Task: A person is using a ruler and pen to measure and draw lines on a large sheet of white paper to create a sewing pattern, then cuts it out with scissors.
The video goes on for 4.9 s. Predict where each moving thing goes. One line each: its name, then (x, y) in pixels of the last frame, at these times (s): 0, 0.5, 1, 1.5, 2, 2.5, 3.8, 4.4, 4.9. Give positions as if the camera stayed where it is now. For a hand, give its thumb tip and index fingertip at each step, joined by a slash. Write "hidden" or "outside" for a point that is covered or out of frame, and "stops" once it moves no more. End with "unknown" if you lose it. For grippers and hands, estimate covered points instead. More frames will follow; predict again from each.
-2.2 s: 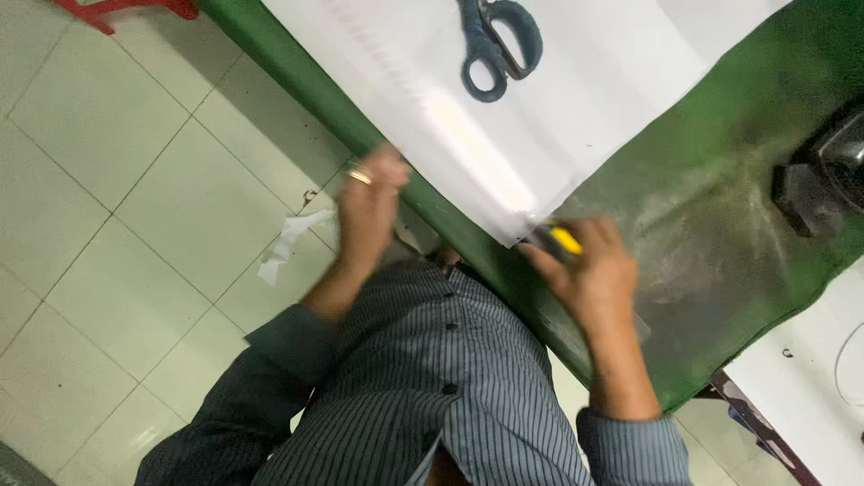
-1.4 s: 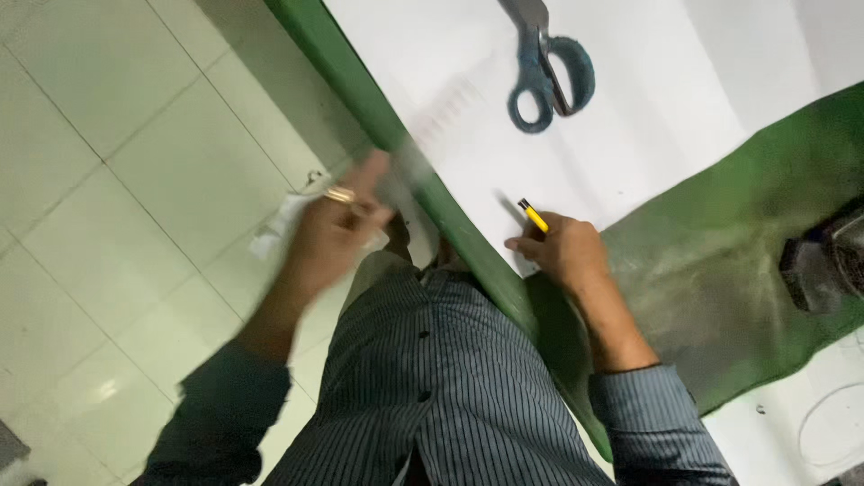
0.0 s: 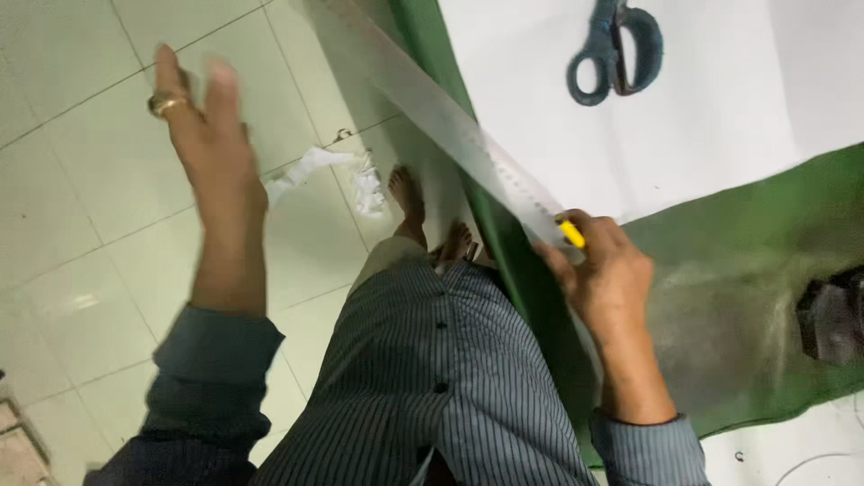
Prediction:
long clear plastic ruler: (435, 115) (185, 83) (378, 285) (367, 294) stops
yellow and black pen: (572, 235) (714, 237) (708, 260) (639, 239) (584, 202) (697, 234) (651, 251) (691, 253) (672, 264)
left hand: (220, 79)/(180, 64) outside/(205, 36) (454, 270)/(463, 238) (441, 272)/(457, 241) (468, 267)/(485, 229) (492, 257)/(503, 223) (500, 260)/(490, 243) (497, 259)/(497, 231) (501, 261)/(488, 244)
right hand: (538, 252)/(566, 224) (744, 224)/(687, 224) (774, 237)/(697, 273) (621, 233)/(602, 229) (556, 217)/(565, 218) (719, 205)/(661, 215) (681, 235)/(612, 254) (758, 254)/(664, 263) (728, 254)/(652, 240)

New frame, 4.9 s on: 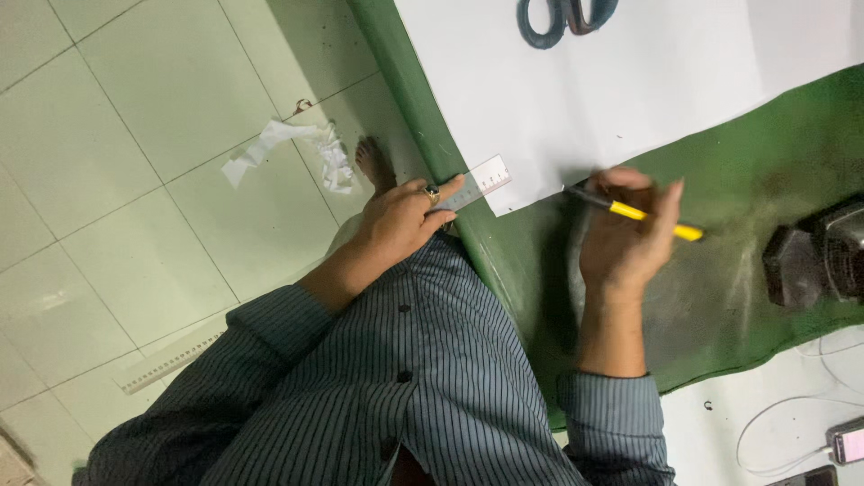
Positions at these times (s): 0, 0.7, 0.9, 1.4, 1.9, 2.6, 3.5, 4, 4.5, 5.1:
long clear plastic ruler: (313, 274) (321, 269) (317, 273) (310, 277) (307, 276) (292, 240) (277, 229) (272, 238) (271, 235) (250, 177)
yellow and black pen: (633, 213) (581, 226) (562, 225) (550, 223) (546, 225) (504, 201) (531, 198) (528, 186) (525, 182) (540, 171)
left hand: (458, 224)/(444, 207) (451, 223)/(455, 190) (451, 220)/(456, 187) (452, 221)/(454, 190) (454, 220)/(447, 202) (430, 186)/(433, 153) (426, 176)/(425, 154) (430, 180)/(421, 169) (431, 175)/(427, 159) (401, 125)/(402, 107)
right hand: (689, 198)/(613, 190) (547, 206)/(553, 196) (533, 205)/(536, 196) (521, 204)/(520, 195) (519, 204)/(519, 198) (489, 182)/(492, 177) (515, 177)/(510, 155) (490, 164)/(492, 155) (490, 157)/(489, 152) (507, 148)/(504, 143)

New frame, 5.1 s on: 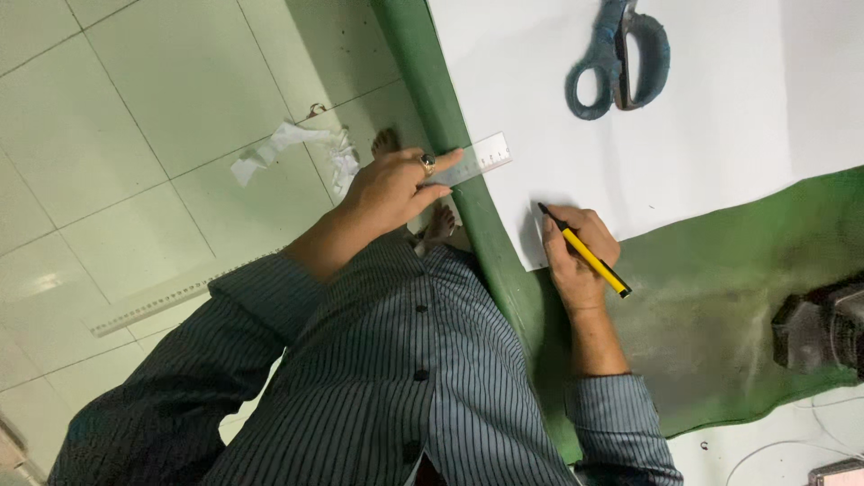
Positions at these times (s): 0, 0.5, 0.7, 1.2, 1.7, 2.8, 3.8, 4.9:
long clear plastic ruler: (300, 235) (271, 243) (285, 236) (288, 237) (273, 174) (248, 184) (219, 117) (182, 37)
yellow and black pen: (583, 250) (553, 207) (550, 204) (550, 206) (565, 198) (525, 152) (511, 78) (535, 69)
left hand: (449, 190)/(450, 170) (453, 187)/(439, 173) (455, 192)/(442, 175) (452, 192)/(446, 171) (423, 136)/(439, 98) (426, 130)/(430, 100) (406, 75)/(412, 52) outside
right hand: (552, 222)/(550, 219) (525, 180)/(522, 174) (520, 178)/(518, 175) (517, 178)/(516, 177) (538, 169)/(534, 164) (498, 120)/(496, 119) (483, 50)/(483, 43) (504, 42)/(505, 34)

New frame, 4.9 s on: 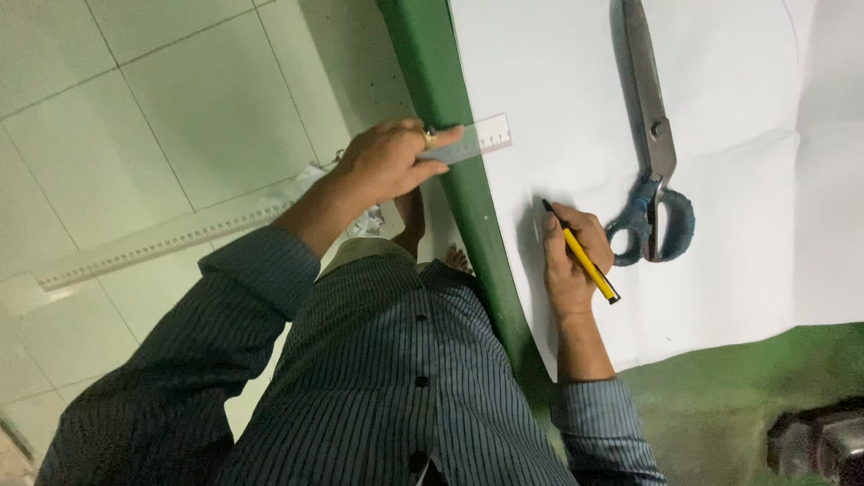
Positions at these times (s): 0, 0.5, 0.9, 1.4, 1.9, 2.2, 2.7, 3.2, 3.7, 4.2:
long clear plastic ruler: (274, 204) (253, 209) (257, 212) (270, 128) (247, 108) (250, 108) (238, 102) (223, 109) (212, 43) (195, 44)
yellow and black pen: (581, 251) (539, 200) (539, 196) (565, 190) (554, 145) (539, 114) (529, 110) (522, 118) (545, 111) (525, 39)
left hand: (440, 167)/(456, 136) (452, 172)/(434, 161) (450, 170)/(438, 159) (432, 113)/(415, 109) (426, 92)/(427, 75) (427, 90)/(426, 73) (428, 80)/(416, 80) (431, 79)/(402, 90) (411, 24)/(407, 9) (410, 20)/(415, 1)
right hand: (555, 223)/(555, 215) (518, 166)/(518, 165) (517, 161)/(516, 164) (538, 161)/(537, 162) (528, 110)/(526, 107) (512, 79)/(513, 76) (503, 75)/(501, 76) (499, 82)/(497, 82) (521, 76)/(517, 73) (497, 7)/(499, 2)

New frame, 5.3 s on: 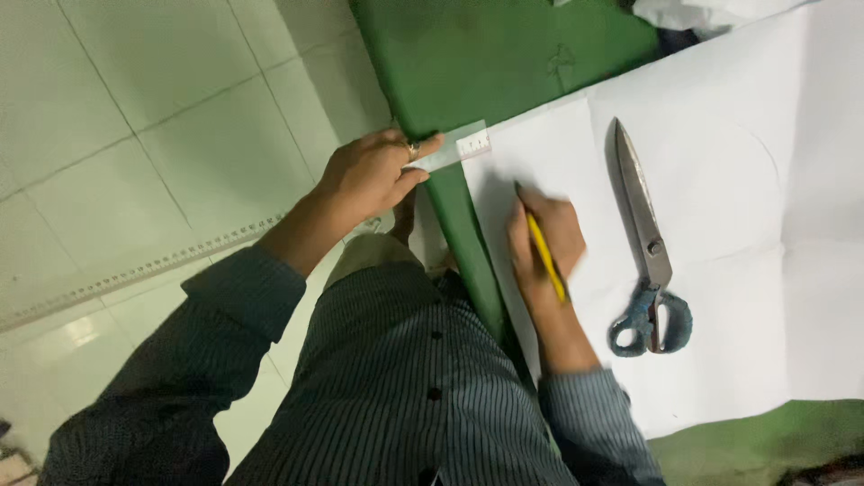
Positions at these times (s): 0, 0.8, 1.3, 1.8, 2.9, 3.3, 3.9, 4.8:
long clear plastic ruler: (240, 228) (433, 248) (505, 256) (497, 236) (501, 238) (506, 259) (514, 277) (533, 330)
yellow and black pen: (540, 243) (539, 409) (608, 396) (569, 192) (558, 199) (564, 196) (570, 241) (586, 296)
right hand: (519, 208)/(520, 197) (487, 408)/(532, 384) (580, 377)/(600, 346) (559, 191)/(547, 173) (542, 200)/(522, 197) (546, 200)/(526, 195) (556, 243)/(536, 235) (570, 299)/(552, 288)

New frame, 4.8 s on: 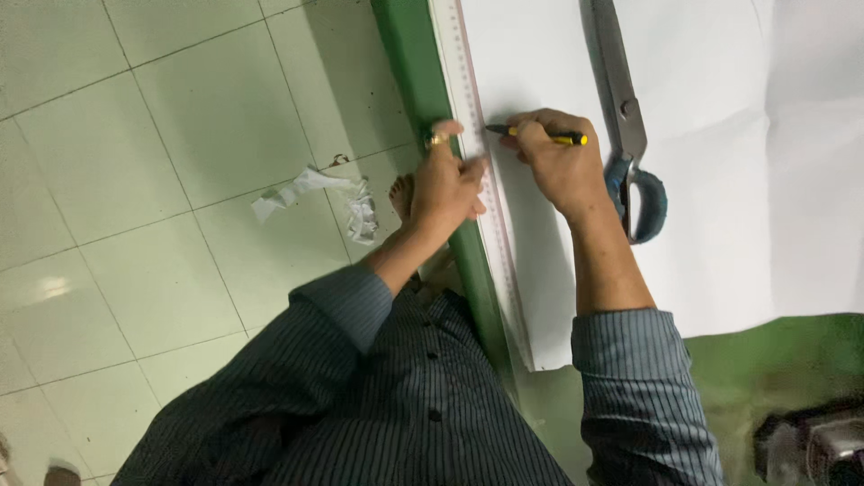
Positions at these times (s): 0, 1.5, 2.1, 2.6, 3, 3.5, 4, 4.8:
long clear plastic ruler: (482, 189) (502, 268) (519, 324) (531, 358) (537, 372) (546, 390) (533, 407) (511, 267)
yellow and black pen: (537, 134) (566, 265) (569, 276) (582, 314) (590, 345) (593, 357) (646, 458) (566, 373)
left hand: (481, 161)/(464, 140) (501, 253)/(482, 226) (522, 310)/(504, 293) (536, 345)/(517, 323) (535, 359)/(513, 331) (545, 374)/(517, 350) (527, 385)/(501, 353) (506, 255)/(486, 236)
right hand: (520, 133)/(502, 130) (547, 260)/(532, 255) (549, 278)/(536, 268) (570, 315)/(550, 311) (575, 343)/(560, 336) (578, 361)/(561, 346) (626, 447)/(618, 428) (525, 377)/(552, 368)

